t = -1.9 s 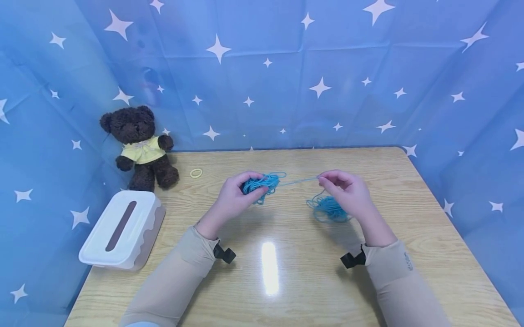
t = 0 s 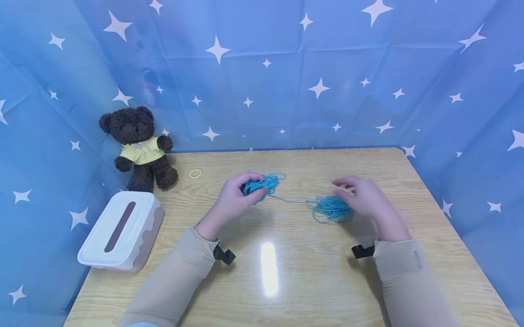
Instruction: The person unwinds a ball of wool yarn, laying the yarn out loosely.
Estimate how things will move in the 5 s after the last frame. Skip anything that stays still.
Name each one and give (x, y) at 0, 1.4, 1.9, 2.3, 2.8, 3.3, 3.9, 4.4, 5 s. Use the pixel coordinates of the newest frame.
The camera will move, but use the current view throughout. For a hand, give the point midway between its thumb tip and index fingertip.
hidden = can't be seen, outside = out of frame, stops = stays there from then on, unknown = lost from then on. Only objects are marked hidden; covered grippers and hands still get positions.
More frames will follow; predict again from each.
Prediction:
right hand: (338, 187) (330, 176) (353, 177) (369, 172) (378, 172) (340, 193) (275, 210) (273, 219) (296, 205)

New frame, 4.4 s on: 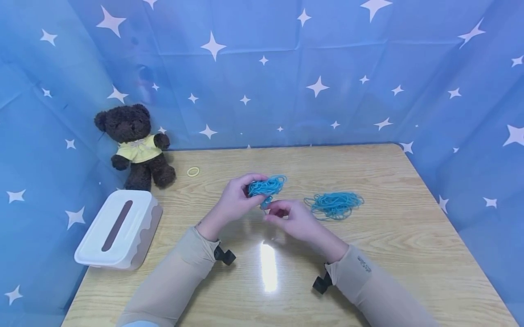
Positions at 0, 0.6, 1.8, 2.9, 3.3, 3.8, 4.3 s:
right hand: (271, 217) (294, 202) (332, 185) (372, 186) (367, 195) (293, 193) (285, 201)

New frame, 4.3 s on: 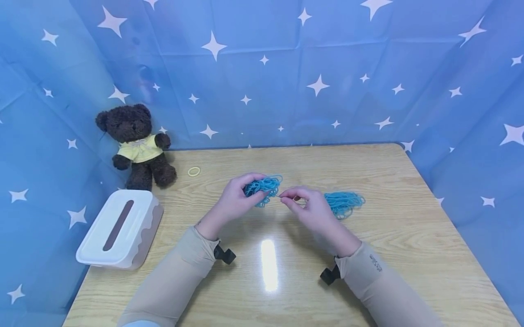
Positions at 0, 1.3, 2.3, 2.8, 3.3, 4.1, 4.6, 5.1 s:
right hand: (287, 199) (354, 181) (360, 190) (286, 199) (288, 201) (334, 175) (358, 172) (365, 183)

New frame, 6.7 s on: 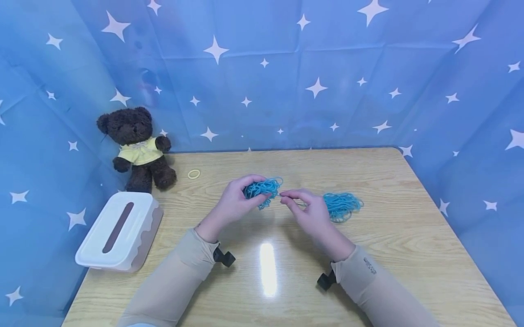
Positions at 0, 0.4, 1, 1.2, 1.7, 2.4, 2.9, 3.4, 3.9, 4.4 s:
left hand: (275, 190) (273, 187) (270, 184) (269, 183) (268, 182) (270, 183) (272, 185) (273, 186) (272, 183) (276, 188)
right hand: (288, 197) (309, 187) (342, 180) (351, 177) (370, 181) (355, 191) (285, 198) (289, 198) (310, 190) (321, 184)

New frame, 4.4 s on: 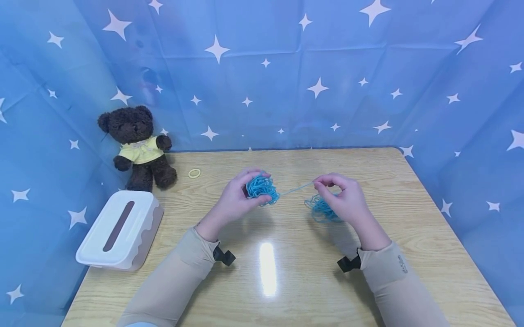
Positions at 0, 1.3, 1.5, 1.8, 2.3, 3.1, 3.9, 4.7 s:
left hand: (277, 188) (278, 194) (277, 196) (276, 192) (274, 192) (267, 181) (278, 192) (275, 190)
right hand: (322, 185) (336, 177) (340, 175) (345, 172) (361, 180) (364, 197) (286, 199) (327, 184)

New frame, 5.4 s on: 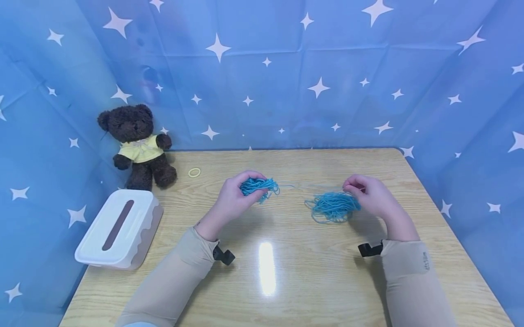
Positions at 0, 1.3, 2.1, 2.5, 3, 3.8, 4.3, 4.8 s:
right hand: (352, 187) (300, 191) (300, 193) (322, 185) (351, 177) (376, 194) (301, 192) (287, 200)

